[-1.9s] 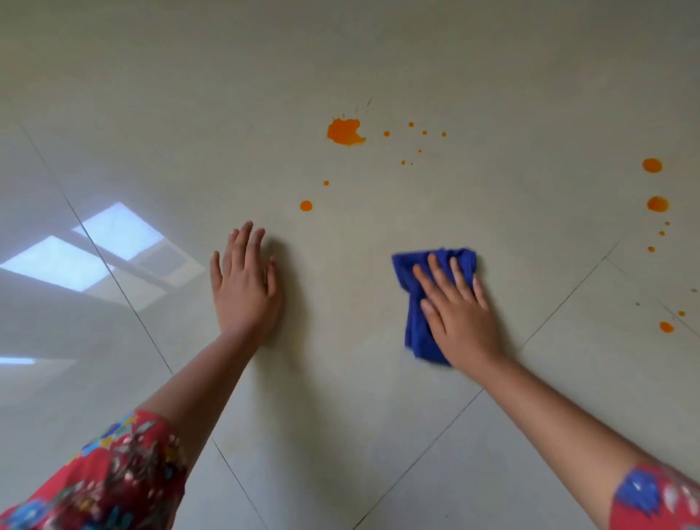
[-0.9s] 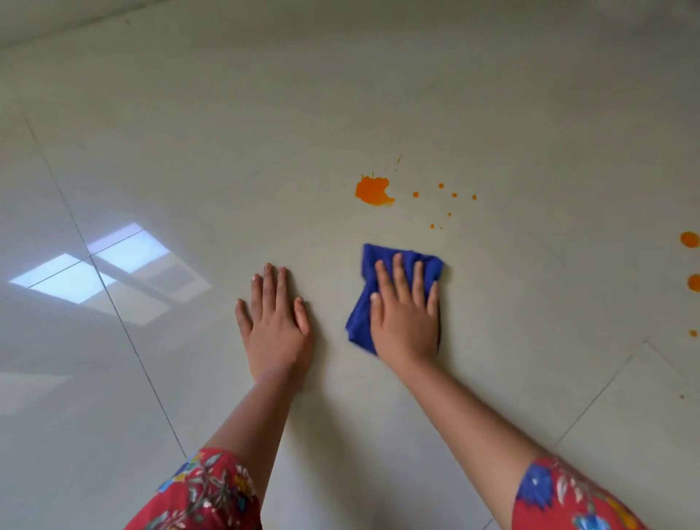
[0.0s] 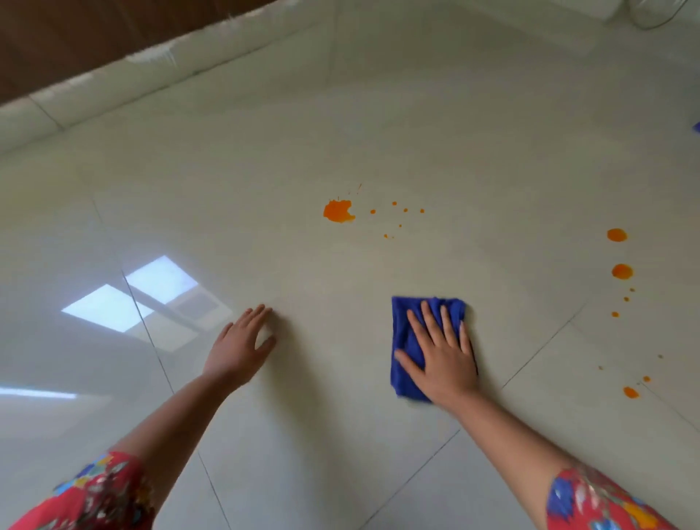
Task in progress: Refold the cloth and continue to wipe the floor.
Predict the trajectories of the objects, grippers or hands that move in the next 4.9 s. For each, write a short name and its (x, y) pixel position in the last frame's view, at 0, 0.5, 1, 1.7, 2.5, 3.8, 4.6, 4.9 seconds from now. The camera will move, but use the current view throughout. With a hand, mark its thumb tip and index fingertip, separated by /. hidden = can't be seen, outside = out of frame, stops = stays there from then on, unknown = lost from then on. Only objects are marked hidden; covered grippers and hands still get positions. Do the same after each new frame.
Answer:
blue cleaning cloth: (431, 348) (440, 367) (405, 316) (398, 237) (428, 179) (341, 220) (400, 210) (348, 241)
left hand: (273, 334)/(268, 305) (267, 319)/(273, 296) (310, 252)/(311, 240) (309, 207)/(310, 187) (305, 206)/(307, 190) (296, 196)/(298, 184) stops
right hand: (400, 351)/(414, 318) (413, 366)/(414, 327) (373, 324)/(383, 284) (384, 231)/(397, 218) (418, 173)/(424, 160) (322, 221)/(317, 204) (380, 206)/(385, 191) (329, 249)/(320, 225)

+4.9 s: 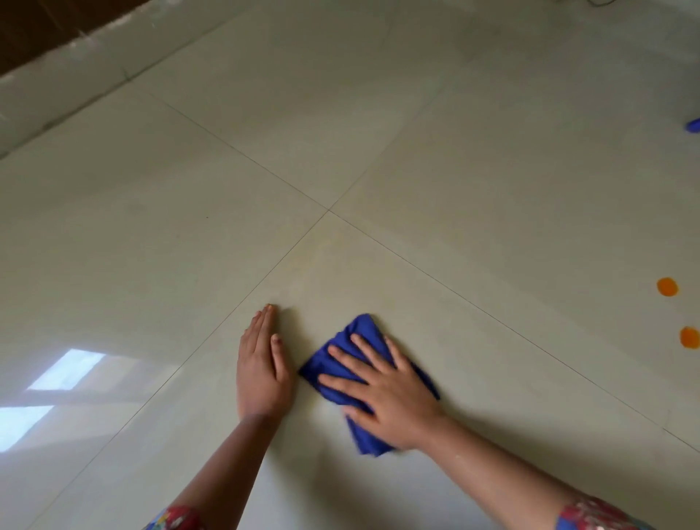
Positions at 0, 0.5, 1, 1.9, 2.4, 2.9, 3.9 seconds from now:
blue cleaning cloth: (369, 384) (363, 372) (336, 278) (418, 270) (425, 343) (490, 357) (650, 463)
left hand: (273, 336)/(271, 308) (269, 334)/(270, 308) (268, 318)/(263, 294) (242, 309)/(249, 290) (238, 322)/(245, 301) (329, 315)/(335, 296) (565, 405)/(558, 356)
right hand: (344, 403)/(322, 370) (344, 394)/(318, 370) (312, 283)/(301, 262) (394, 261)/(399, 237) (400, 355)/(383, 325) (469, 362)/(458, 326) (608, 451)/(606, 403)

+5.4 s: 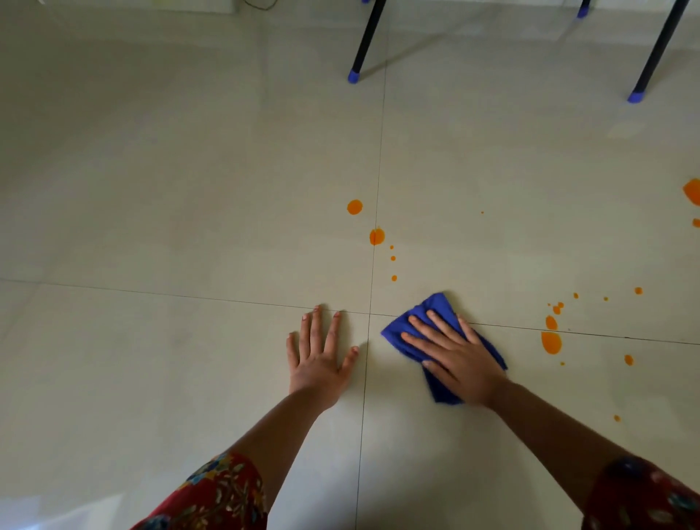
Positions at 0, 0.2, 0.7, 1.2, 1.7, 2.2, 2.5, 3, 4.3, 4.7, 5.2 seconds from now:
blue cleaning cloth: (443, 348) (459, 304) (443, 296) (415, 299) (421, 280) (421, 247) (406, 252) (381, 242) (374, 269) (421, 250) (428, 277)
left hand: (355, 346)/(334, 308) (357, 345)/(335, 310) (344, 303)/(327, 270) (343, 286)/(321, 264) (325, 269)/(309, 240) (324, 269)/(308, 241) (323, 271)/(307, 243) (319, 269)/(305, 243) (313, 268)/(300, 243) (316, 268)/(303, 243) (319, 265)/(315, 251)
right hand: (424, 358)/(407, 329) (436, 300)/(436, 271) (420, 296)/(416, 267) (396, 307)/(383, 282) (402, 289)/(389, 267) (400, 249)/(395, 227) (384, 259)/(378, 237) (367, 253)/(350, 236) (353, 278)/(347, 252) (395, 251)/(399, 230) (402, 277)/(400, 254)

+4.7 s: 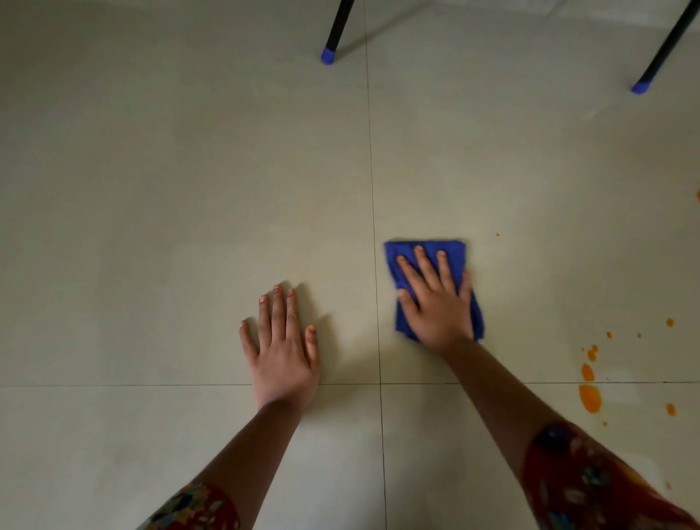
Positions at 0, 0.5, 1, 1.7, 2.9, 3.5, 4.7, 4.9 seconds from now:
blue cleaning cloth: (433, 290) (445, 326) (445, 382) (432, 446) outside outside outside outside
left hand: (306, 327)/(285, 292) (313, 332)/(303, 304) (354, 406)/(342, 369) (348, 409)/(349, 382) (612, 444)/(600, 451) (683, 420)/(659, 420) (560, 398)/(554, 355) (575, 406)/(555, 357)
right hand: (401, 292)/(403, 262) (415, 329)/(408, 297) (419, 393)/(403, 358) (415, 431)/(389, 413) outside outside (699, 408)/(684, 372) (668, 454)/(651, 409)

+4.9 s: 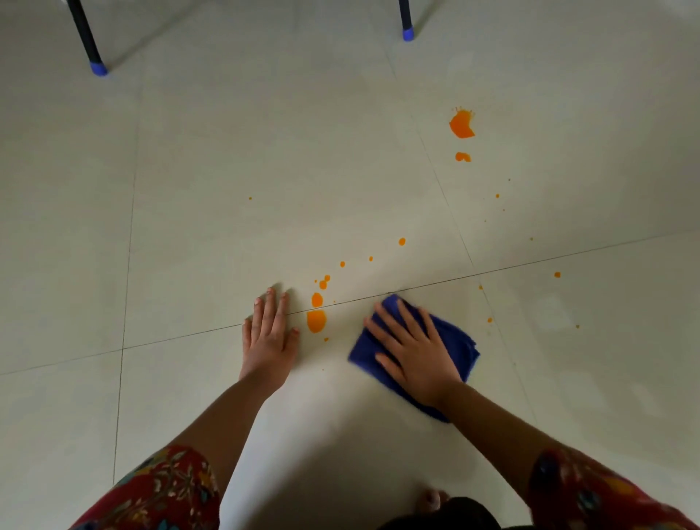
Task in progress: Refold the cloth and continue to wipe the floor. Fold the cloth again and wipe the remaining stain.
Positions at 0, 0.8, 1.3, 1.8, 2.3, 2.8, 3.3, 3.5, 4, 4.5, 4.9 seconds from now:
blue cleaning cloth: (413, 356) (472, 380) (503, 362) (500, 361) (451, 361) (456, 349) (495, 323) (541, 331) (578, 347) (545, 309) (514, 271)
left hand: (291, 329)/(283, 292) (384, 345)/(384, 307) (414, 338)/(418, 308) (474, 383)/(481, 378) (408, 285)/(416, 296) (438, 300)/(455, 296) (467, 289)/(500, 274) (522, 272)/(532, 268) (479, 329)/(494, 291) (459, 299)/(469, 258) (452, 283)/(463, 247)
right hand: (379, 351)/(373, 317) (441, 371)/(442, 334) (507, 328)/(506, 310) (531, 352)/(526, 356) (502, 390)/(500, 398) (479, 313)/(468, 318) (529, 330)/(530, 297) (603, 314)/(585, 302) (589, 328)/(607, 312) (527, 295)/(531, 271) (496, 258)/(499, 235)

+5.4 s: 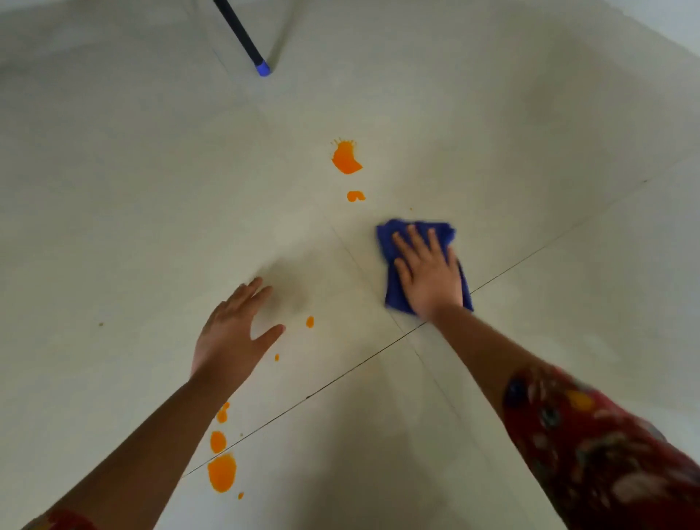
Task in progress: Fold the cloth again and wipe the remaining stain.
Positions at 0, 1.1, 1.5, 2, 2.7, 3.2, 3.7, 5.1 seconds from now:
blue cleaning cloth: (423, 268) (267, 357) (285, 383) (303, 406) (310, 487) (234, 435) (85, 387) (344, 256)
left hand: (281, 323)/(269, 285) (151, 498)/(123, 430) (103, 490)/(106, 434) (101, 491)/(105, 436) (112, 488)/(106, 437) (60, 473)/(93, 441) outside/(6, 412) (228, 266)/(221, 252)
right hand: (400, 260)/(399, 237) (227, 371)/(221, 328) (254, 395)/(241, 358) (266, 417)/(261, 373) (294, 520)/(260, 488) (207, 467)/(199, 422) (51, 412)/(36, 378) (325, 273)/(309, 249)

